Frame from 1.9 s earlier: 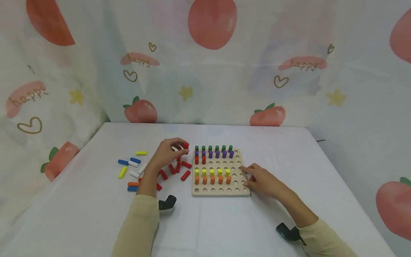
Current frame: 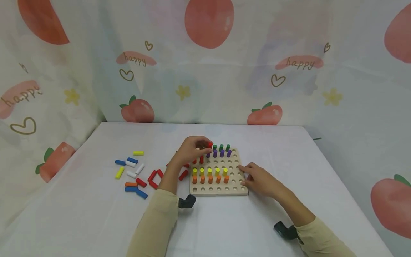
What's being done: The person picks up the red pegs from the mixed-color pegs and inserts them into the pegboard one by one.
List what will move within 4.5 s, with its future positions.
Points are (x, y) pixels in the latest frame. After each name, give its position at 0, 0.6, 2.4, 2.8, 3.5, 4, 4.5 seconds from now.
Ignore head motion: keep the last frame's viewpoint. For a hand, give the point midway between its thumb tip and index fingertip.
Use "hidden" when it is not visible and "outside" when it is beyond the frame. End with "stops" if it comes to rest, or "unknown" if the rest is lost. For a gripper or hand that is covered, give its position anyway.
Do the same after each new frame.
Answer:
red wooden peg: (210, 146) (213, 149) (209, 156) stops
left hand: (219, 147) (221, 151) (218, 157) stops

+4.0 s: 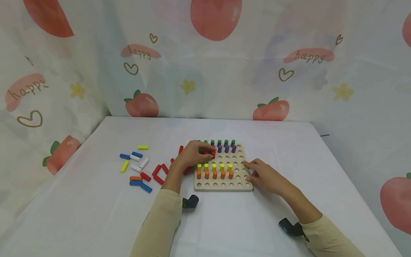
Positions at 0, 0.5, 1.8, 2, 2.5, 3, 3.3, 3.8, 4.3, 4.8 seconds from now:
left hand: (221, 153) (221, 154) (215, 150) (213, 149) (206, 146) (199, 145) (196, 145) (192, 147) stops

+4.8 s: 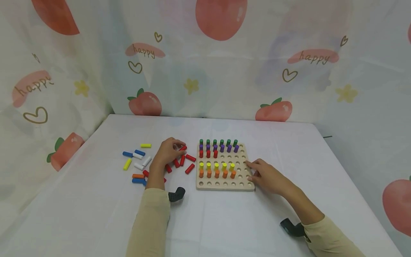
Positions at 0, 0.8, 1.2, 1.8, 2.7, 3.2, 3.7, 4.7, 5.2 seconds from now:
red wooden peg: (184, 148) (184, 147) (185, 145) (187, 137) (200, 135) (209, 138) (218, 142) (223, 146) (224, 147)
left hand: (193, 148) (193, 148) (195, 145) (196, 137) (209, 136) (218, 139) (226, 143) (231, 146) (232, 148)

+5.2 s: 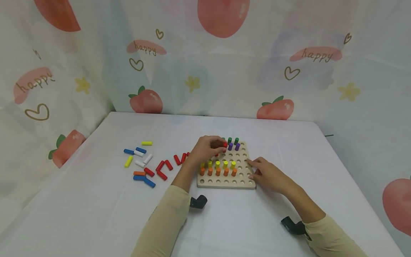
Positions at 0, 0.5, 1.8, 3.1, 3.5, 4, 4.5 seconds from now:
left hand: (233, 146) (232, 147) (233, 151) (231, 150) (231, 150) (227, 147) (220, 143)

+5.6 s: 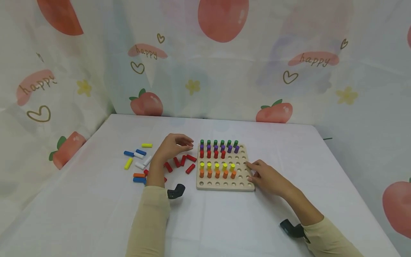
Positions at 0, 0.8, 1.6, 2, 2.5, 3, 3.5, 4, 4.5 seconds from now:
red wooden peg: (191, 158) (191, 158) (191, 158) (192, 158) (192, 157) (189, 152) (190, 151) (190, 150) (192, 145)
left hand: (200, 145) (194, 148) (197, 154) (197, 155) (197, 152) (197, 148) (198, 151) (199, 150) (201, 145)

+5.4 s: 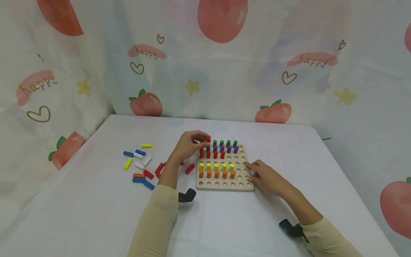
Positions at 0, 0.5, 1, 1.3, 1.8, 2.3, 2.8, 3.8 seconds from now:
red wooden peg: (208, 140) (216, 142) (224, 145) (227, 146) (229, 147) (230, 150) stops
left hand: (217, 140) (224, 143) (233, 146) (236, 147) (238, 149) (239, 152) stops

